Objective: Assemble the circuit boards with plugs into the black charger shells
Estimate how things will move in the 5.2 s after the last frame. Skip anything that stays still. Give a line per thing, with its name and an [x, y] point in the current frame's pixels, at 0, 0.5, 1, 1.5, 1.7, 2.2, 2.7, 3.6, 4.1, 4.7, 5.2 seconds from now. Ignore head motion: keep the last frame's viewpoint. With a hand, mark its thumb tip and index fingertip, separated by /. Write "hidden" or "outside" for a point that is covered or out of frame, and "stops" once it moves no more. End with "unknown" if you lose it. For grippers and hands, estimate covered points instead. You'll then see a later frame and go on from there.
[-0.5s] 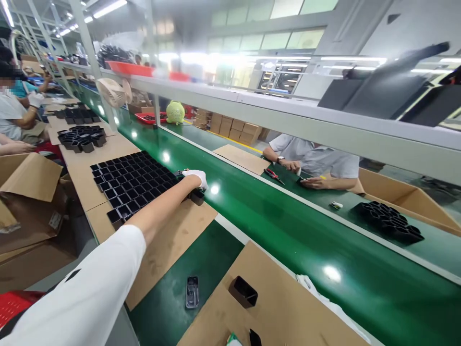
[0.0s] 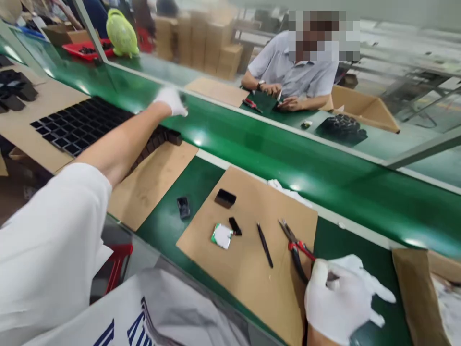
large circuit board with yellow transformer and plug: hidden [183, 265] [190, 258] stops
left hand: [209, 110]/[189, 111] [174, 273]/[181, 253] [182, 264]/[192, 248] [171, 329]/[168, 324] [185, 315]/[184, 319] [192, 301]/[191, 307] [194, 302]/[194, 305] [199, 310]/[197, 311] [201, 311]/[195, 315] [204, 303]/[205, 304] [199, 312]/[199, 312]
right hand: [319, 263]/[315, 265] outside [182, 267]/[189, 256] [182, 323]/[182, 318] [187, 315]/[186, 311] [199, 301]/[197, 304] [204, 312]/[202, 303] [195, 318]/[196, 305] [194, 330]/[195, 311] [215, 308]/[207, 304] [211, 314]/[209, 298]

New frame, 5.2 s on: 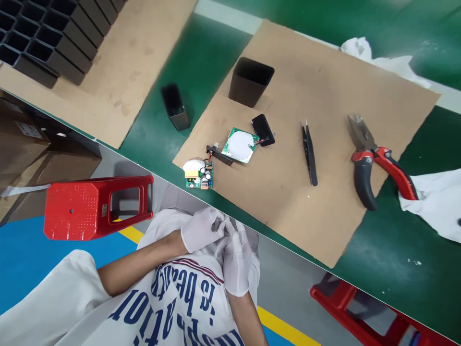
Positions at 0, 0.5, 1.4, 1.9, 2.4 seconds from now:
left hand: [221, 224]/[221, 224] [225, 238]/[222, 241] unknown
right hand: [233, 227]/[231, 214] [233, 227]/[232, 215] [225, 232]/[216, 218] [213, 258]/[193, 244] [260, 235]/[265, 214]

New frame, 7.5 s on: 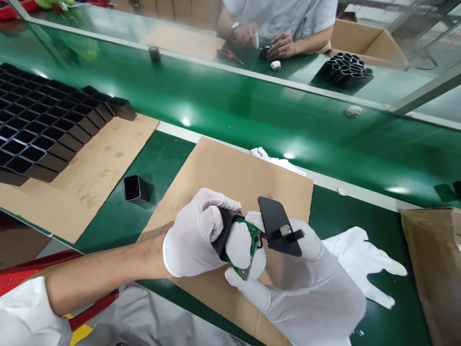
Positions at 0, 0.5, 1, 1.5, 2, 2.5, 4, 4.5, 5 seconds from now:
large black charger shell: hidden hidden [227, 235] [223, 217] [229, 233] [227, 235] [232, 238] [229, 237] [226, 237]
large circuit board with yellow transformer and plug: hidden [241, 243] [241, 242] [234, 223] [240, 241] [238, 241] [249, 248] [241, 249] [247, 256]

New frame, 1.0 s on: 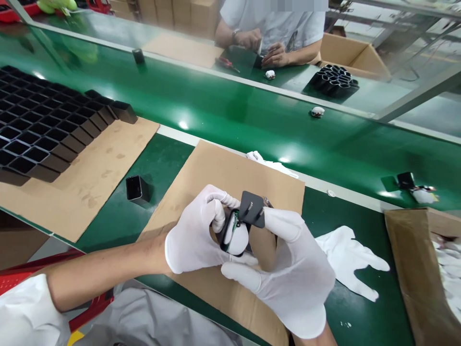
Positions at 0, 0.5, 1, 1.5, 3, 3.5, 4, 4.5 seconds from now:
large black charger shell: [225, 231] [221, 214] [226, 230] [225, 231] [230, 233] [227, 233] [224, 233] [221, 233]
large circuit board with yellow transformer and plug: [238, 236] [232, 220] [237, 236] [235, 236] [245, 242] [238, 242] [244, 248] [246, 244]
left hand: [263, 258]/[220, 222] [232, 219]/[208, 218] [253, 254]/[227, 223] [248, 239]/[222, 230] [230, 220]/[225, 222] unknown
right hand: [217, 252]/[247, 211] [224, 227]/[216, 230] [259, 224]/[249, 219] [254, 229]/[246, 231] [226, 247]/[244, 231] [225, 251]/[240, 220] [226, 265]/[246, 225] [241, 268]/[261, 222]

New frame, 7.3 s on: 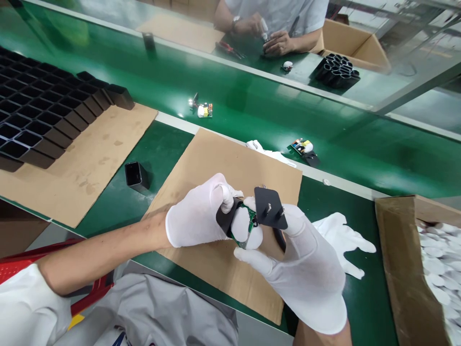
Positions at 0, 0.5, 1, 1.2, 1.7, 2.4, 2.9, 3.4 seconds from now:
large black charger shell: [228, 217] [227, 217] [229, 220] [228, 216] [228, 214] [234, 214] [226, 221] [162, 291]
large circuit board with yellow transformer and plug: [246, 226] [243, 224] [242, 224] [241, 219] [241, 217] [244, 218] [235, 215] [169, 288]
left hand: [233, 217]/[219, 211] [237, 218]/[220, 211] [241, 229]/[221, 211] [237, 221]/[220, 205] [239, 224]/[222, 210] [239, 224]/[227, 207] [237, 230]/[202, 211] [168, 280]/[142, 291]
right hand: [233, 234]/[247, 218] [229, 232]/[241, 213] [246, 235]/[249, 199] [232, 224]/[243, 194] [230, 220]/[240, 200] [226, 226]/[243, 196] [222, 237]/[257, 213] [153, 297]/[184, 267]

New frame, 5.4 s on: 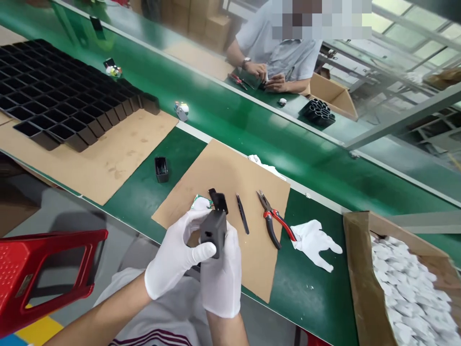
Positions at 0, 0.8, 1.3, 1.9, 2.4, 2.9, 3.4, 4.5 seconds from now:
black tweezers: [243, 214] [224, 226] [202, 251] [199, 248] [200, 254] [204, 258] [206, 257] [202, 248]
large black charger shell: [213, 234] [167, 219] [168, 223] [170, 225] [172, 228] [175, 225] [182, 230] [179, 229]
large circuit board with yellow transformer and plug: [218, 207] [166, 197] [161, 202] [159, 203] [161, 208] [171, 205] [177, 209] [169, 208]
left hand: [218, 243]/[214, 214] [163, 208]/[170, 208] [175, 230]/[164, 210] [190, 235]/[160, 213] [191, 242]/[163, 216] [182, 230]/[169, 215] [194, 240]/[173, 218] [192, 241]/[170, 216]

